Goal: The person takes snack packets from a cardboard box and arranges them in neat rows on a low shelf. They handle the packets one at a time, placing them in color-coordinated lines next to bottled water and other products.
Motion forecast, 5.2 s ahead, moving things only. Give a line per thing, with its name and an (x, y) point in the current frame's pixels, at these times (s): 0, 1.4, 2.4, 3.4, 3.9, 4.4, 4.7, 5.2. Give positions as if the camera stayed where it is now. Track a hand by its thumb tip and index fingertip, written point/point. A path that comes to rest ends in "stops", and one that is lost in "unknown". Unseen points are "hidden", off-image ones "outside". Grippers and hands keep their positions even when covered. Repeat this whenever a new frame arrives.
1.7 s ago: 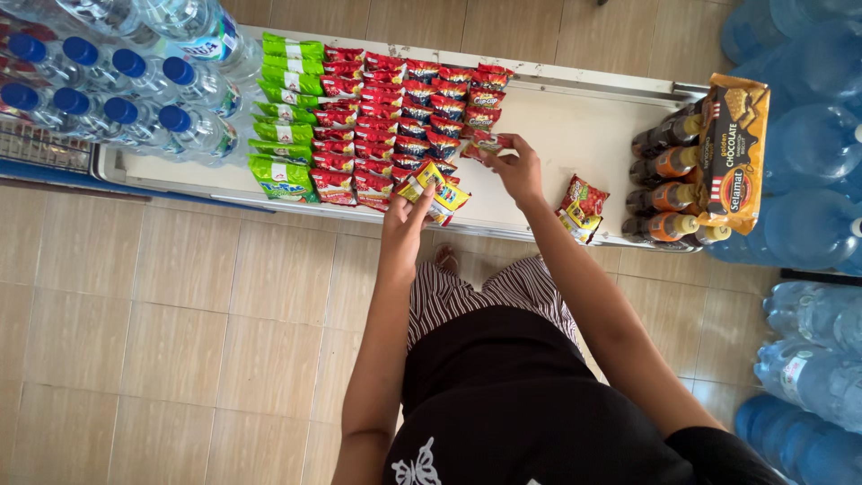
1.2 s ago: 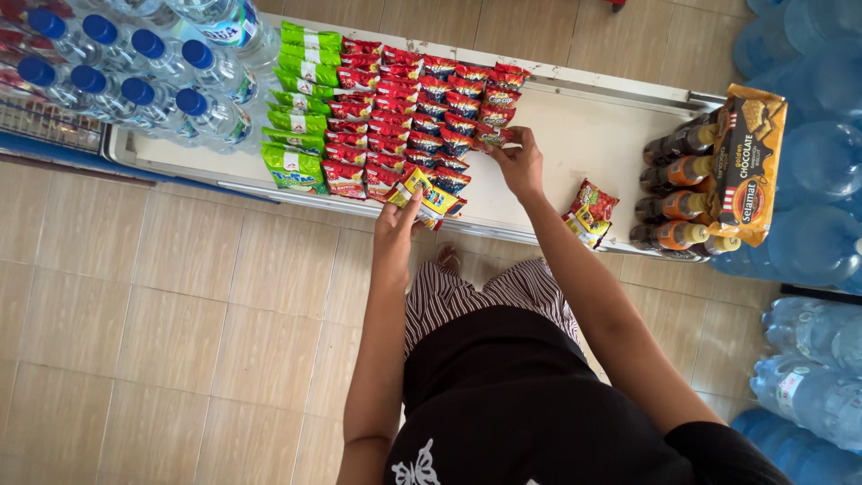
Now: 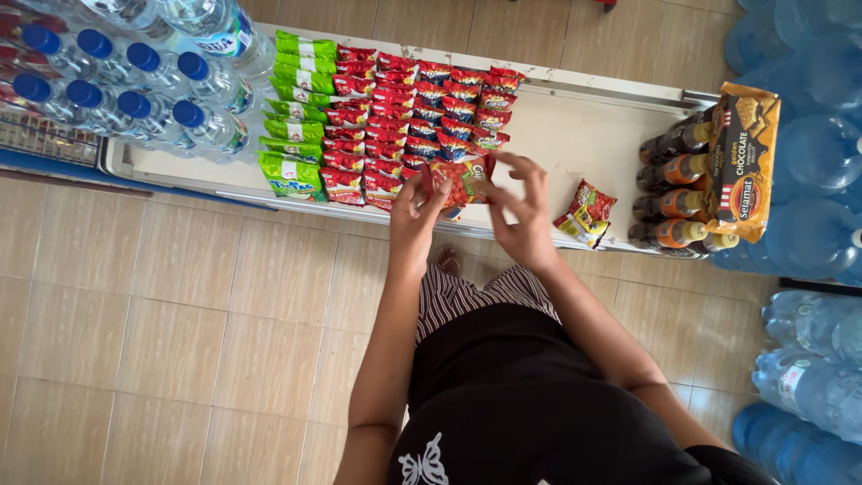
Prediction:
red snack packet with yellow back: (458, 182) (488, 154) stops
red snack packet with yellow back: (582, 226) (582, 226) (582, 226) (523, 191) (515, 193) (527, 175) (486, 174) (485, 168)
left hand: (445, 183)/(440, 172) (422, 193)/(432, 181) (526, 193)/(532, 190) (512, 194)/(503, 181) (489, 197)/(485, 192) (453, 187)/(457, 179) (444, 189)/(448, 181) (440, 189)/(444, 182)
right hand: (491, 199)/(481, 181) (493, 163)/(502, 151) (583, 241)/(623, 229) (540, 212)/(545, 187) (537, 207)/(540, 193) (541, 181)/(548, 157) (498, 178)/(509, 149) (494, 175)/(515, 130)

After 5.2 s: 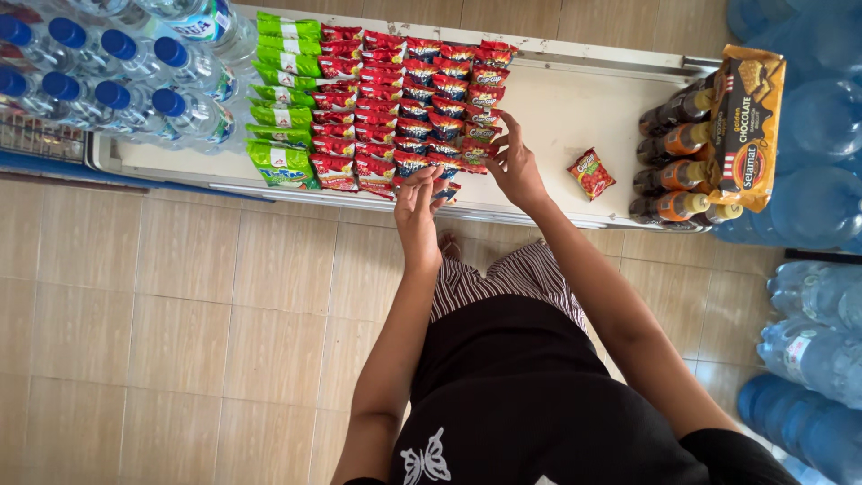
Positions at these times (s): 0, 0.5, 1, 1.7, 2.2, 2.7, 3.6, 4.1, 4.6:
red snack packet: (590, 174) (590, 174) (546, 185) (507, 197) (483, 189) (481, 182) (481, 181) (480, 180) (500, 186)
left hand: (426, 180)/(431, 172) (444, 180)/(449, 172) (502, 197)/(496, 175) (509, 209)/(500, 179) (435, 179)/(433, 159) (433, 184)/(433, 167) (435, 187)/(440, 176) (429, 186)/(435, 175) (472, 179)/(476, 159)
right hand: (483, 161)/(503, 114) (533, 171)/(572, 128) (539, 206)/(558, 182) (517, 213)/(520, 179) (488, 201)/(498, 187) (476, 199)/(496, 167) (473, 191)/(500, 170) (482, 197)/(502, 176) (525, 214)/(545, 190)

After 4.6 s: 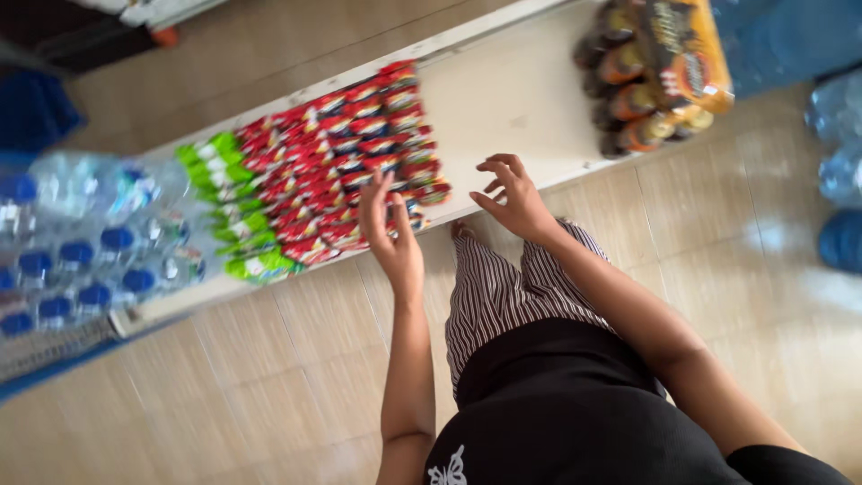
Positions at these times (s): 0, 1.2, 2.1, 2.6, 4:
bunch of red and yellow snack packets: hidden hidden (854, 74) (746, 81) outside
left hand: (399, 201)/(393, 180) (703, 201)/(730, 181) (848, 72)/(853, 37) (855, 53)/(828, 41) outside/(841, 44)
right hand: (473, 198)/(480, 166) (718, 223)/(758, 218) outside (756, 105)/(763, 62) outside

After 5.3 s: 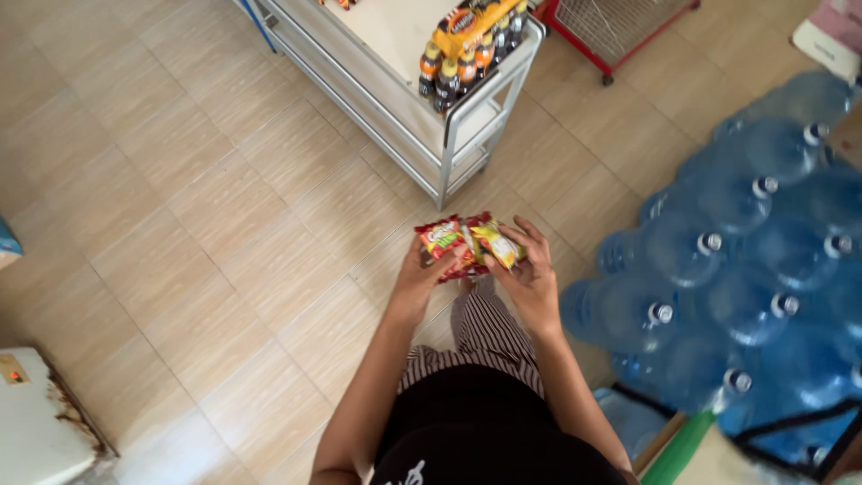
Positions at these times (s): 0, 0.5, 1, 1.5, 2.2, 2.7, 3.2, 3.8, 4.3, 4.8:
red snack packet: (496, 242) (499, 200) (482, 181) (419, 161) (420, 80) (437, 81) (442, 81) (433, 80) hidden hidden
bunch of red and yellow snack packets: (451, 247) (433, 232) (405, 222) (336, 182) (330, 50) outside outside outside (433, 31) (441, 36)
left hand: (459, 252)/(447, 227) (438, 238)/(417, 218) (410, 227)/(391, 208) (333, 184)/(323, 169) (324, 42)/(322, 30) outside outside outside (421, 11)/(430, 10) (425, 36)/(436, 32)
right hand: (488, 262)/(503, 231) (519, 194)/(505, 191) (495, 190)/(495, 166) (422, 170)/(433, 155) (418, 86)/(432, 71) (432, 88)/(450, 79) (436, 91)/(466, 84) (427, 99)/(461, 90) (440, 50)/(454, 50) (456, 50)/(455, 20)

